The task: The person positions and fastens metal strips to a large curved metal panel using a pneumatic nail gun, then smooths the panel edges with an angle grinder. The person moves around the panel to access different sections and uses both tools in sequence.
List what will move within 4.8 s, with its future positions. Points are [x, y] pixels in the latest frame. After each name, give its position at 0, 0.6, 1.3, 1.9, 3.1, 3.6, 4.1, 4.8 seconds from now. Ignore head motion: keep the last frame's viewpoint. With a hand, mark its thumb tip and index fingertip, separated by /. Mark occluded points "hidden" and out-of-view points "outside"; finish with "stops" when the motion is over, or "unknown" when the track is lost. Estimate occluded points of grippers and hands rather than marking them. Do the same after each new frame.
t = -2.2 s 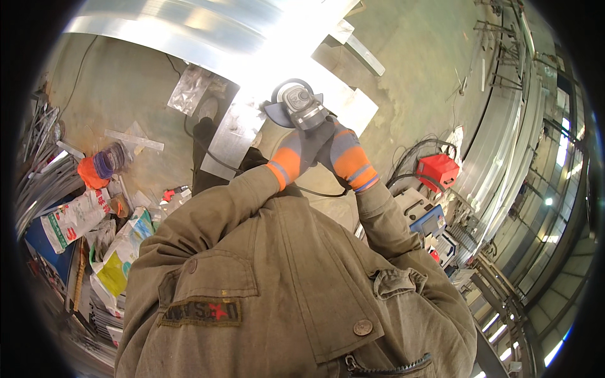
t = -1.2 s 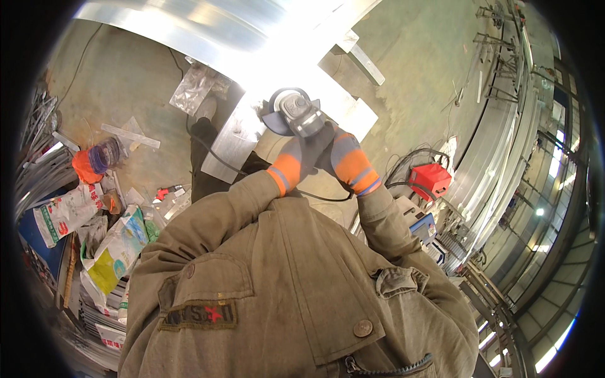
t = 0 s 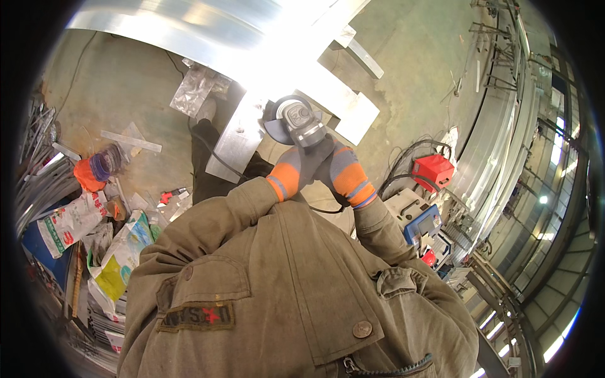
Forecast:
angle grinder: [302, 125] [297, 125] [286, 114] [266, 126] [268, 120] [273, 129] [289, 117] [299, 130]
left hand: [330, 141]/[326, 157] [332, 142]/[325, 150] [319, 142]/[310, 135] [276, 181]/[290, 151] [285, 152]/[288, 145] [301, 146]/[298, 143] [314, 152]/[307, 150] [327, 147]/[317, 157]
right hand: [306, 159]/[316, 148] [303, 155]/[314, 145] [297, 149]/[303, 135] [276, 169]/[281, 151] [280, 166]/[283, 148] [287, 163]/[288, 144] [296, 153]/[300, 145] [297, 169]/[310, 154]

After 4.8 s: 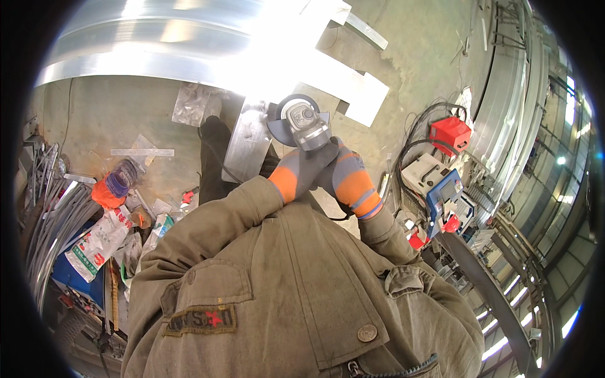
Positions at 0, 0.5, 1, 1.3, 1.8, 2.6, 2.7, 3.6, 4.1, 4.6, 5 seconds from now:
angle grinder: [307, 127] [304, 115] [305, 119] [302, 116] [266, 112] [257, 117] [252, 131] [262, 125] [282, 124] [238, 126] [73, 158]
left hand: [338, 144]/[330, 150] [331, 142]/[329, 145] [336, 139]/[332, 143] [333, 132]/[328, 147] [288, 138]/[285, 140] [266, 174]/[276, 139] [260, 188]/[280, 150] [285, 141]/[283, 142] [304, 171]/[304, 144] [262, 187]/[265, 153] [82, 172]/[107, 159]
right hand: [311, 165]/[322, 147] [309, 157]/[321, 144] [312, 154]/[322, 141] [310, 146]/[320, 136] [284, 150]/[285, 139] [267, 161]/[272, 148] [266, 171]/[271, 157] [271, 162]/[275, 147] [288, 160]/[292, 152] [247, 154]/[252, 141] [92, 186]/[94, 165]

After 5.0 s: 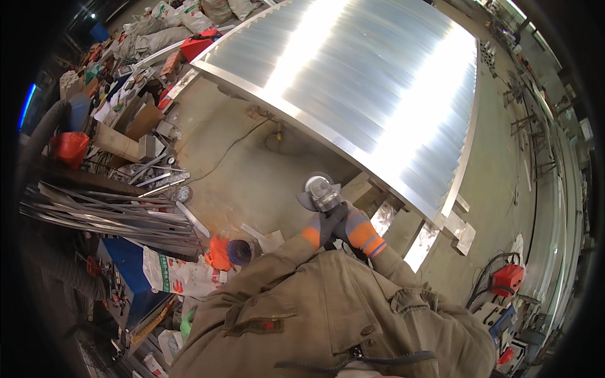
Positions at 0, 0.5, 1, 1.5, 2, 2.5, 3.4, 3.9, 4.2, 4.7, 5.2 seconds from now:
angle grinder: [323, 195] [231, 166] [182, 117] [175, 88] [185, 76] [185, 77] [190, 79] [187, 81] [190, 79] [190, 79] [193, 75]
left hand: [342, 206]/[340, 217] [248, 169]/[254, 169] [202, 123]/[199, 112] [179, 102]/[185, 88] [177, 88]/[185, 90] [172, 81]/[179, 91] [174, 81]/[178, 89] [177, 76]/[177, 86] [177, 75]/[179, 85] [176, 74]/[181, 83] [183, 72]/[179, 85]
right hand: [332, 221]/[337, 212] [252, 177]/[252, 169] [201, 122]/[203, 116] [180, 100]/[186, 94] [174, 82]/[184, 86] [172, 80]/[178, 87] [175, 87]/[181, 90] [173, 91]/[179, 94] [177, 88]/[182, 93] [178, 91]/[186, 93] [180, 84]/[185, 85]

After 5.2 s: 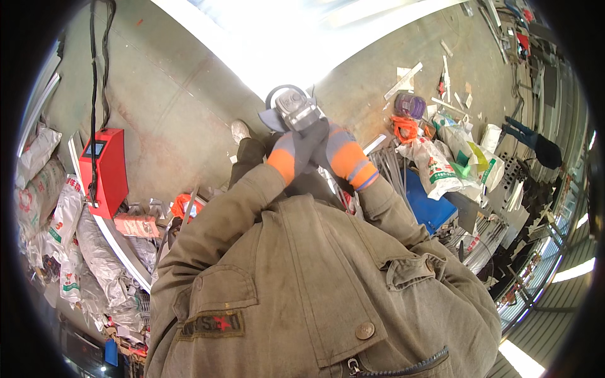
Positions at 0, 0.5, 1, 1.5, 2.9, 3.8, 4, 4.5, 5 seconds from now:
angle grinder: [298, 110] [299, 113] [299, 110] [310, 128] [299, 115] [298, 108] [300, 113] [299, 110] [289, 113]
left hand: [323, 126]/[320, 142] [327, 129]/[328, 130] [327, 120]/[326, 136] [340, 146]/[335, 140] [332, 127]/[333, 143] [331, 119]/[330, 130] [329, 116]/[331, 130] [329, 113]/[331, 129] [320, 126]/[320, 130]
right hand: [318, 139]/[316, 129] [321, 140]/[321, 132] [321, 137]/[322, 127] [327, 155]/[331, 140] [323, 144]/[323, 130] [323, 137]/[324, 125] [322, 137]/[324, 125] [324, 133]/[325, 124] [310, 141]/[311, 128]

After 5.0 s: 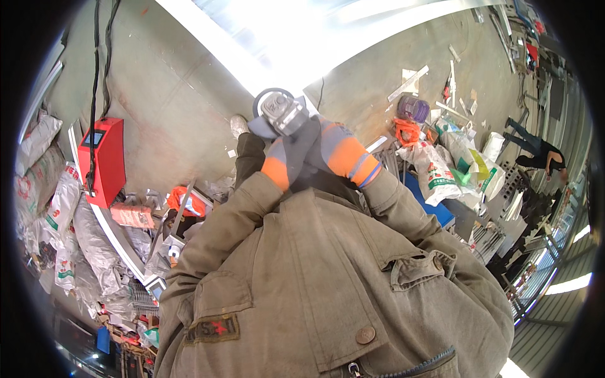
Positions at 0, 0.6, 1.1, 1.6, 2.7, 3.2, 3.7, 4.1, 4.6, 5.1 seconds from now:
angle grinder: [285, 113] [275, 128] [288, 115] [298, 135] [291, 135] [292, 135] [291, 133] [291, 124] [292, 123] [294, 108]
left hand: [315, 129]/[315, 133] [308, 135]/[306, 137] [313, 138]/[314, 145] [322, 158]/[323, 154] [315, 171]/[316, 151] [315, 174]/[322, 149] [316, 153]/[320, 140] [316, 139]/[318, 141] [318, 133]/[318, 131] [321, 122]/[323, 139]
right hand: [305, 143]/[307, 129] [306, 148]/[304, 136] [314, 149]/[311, 134] [324, 163]/[321, 146] [318, 164]/[316, 150] [320, 165]/[318, 151] [318, 160]/[316, 145] [320, 154]/[317, 138] [319, 147]/[318, 134] [320, 140]/[318, 129]

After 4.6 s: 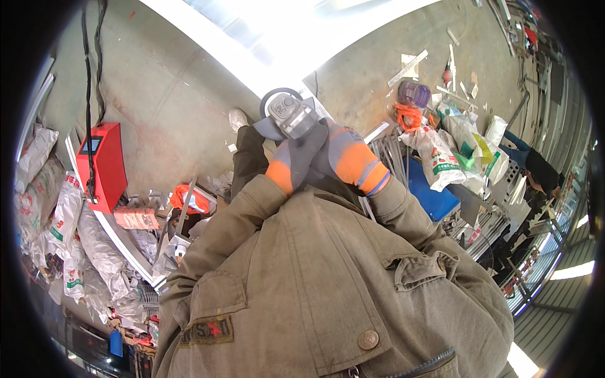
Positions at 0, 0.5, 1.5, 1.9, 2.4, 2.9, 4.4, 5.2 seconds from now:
angle grinder: [293, 115] [294, 99] [309, 114] [302, 110] [302, 108] [304, 110] [292, 113] [302, 91]
left hand: [321, 124]/[320, 122] [324, 113]/[326, 130] [341, 126]/[341, 129] [335, 123]/[338, 131] [337, 123]/[339, 124] [338, 120]/[340, 132] [324, 119]/[328, 133] [339, 103]/[339, 117]
right hand: [323, 138]/[321, 124] [323, 131]/[320, 120] [328, 140]/[334, 126] [329, 139]/[330, 122] [334, 133]/[332, 118] [330, 133]/[333, 119] [322, 139]/[321, 124] [323, 125]/[326, 110]

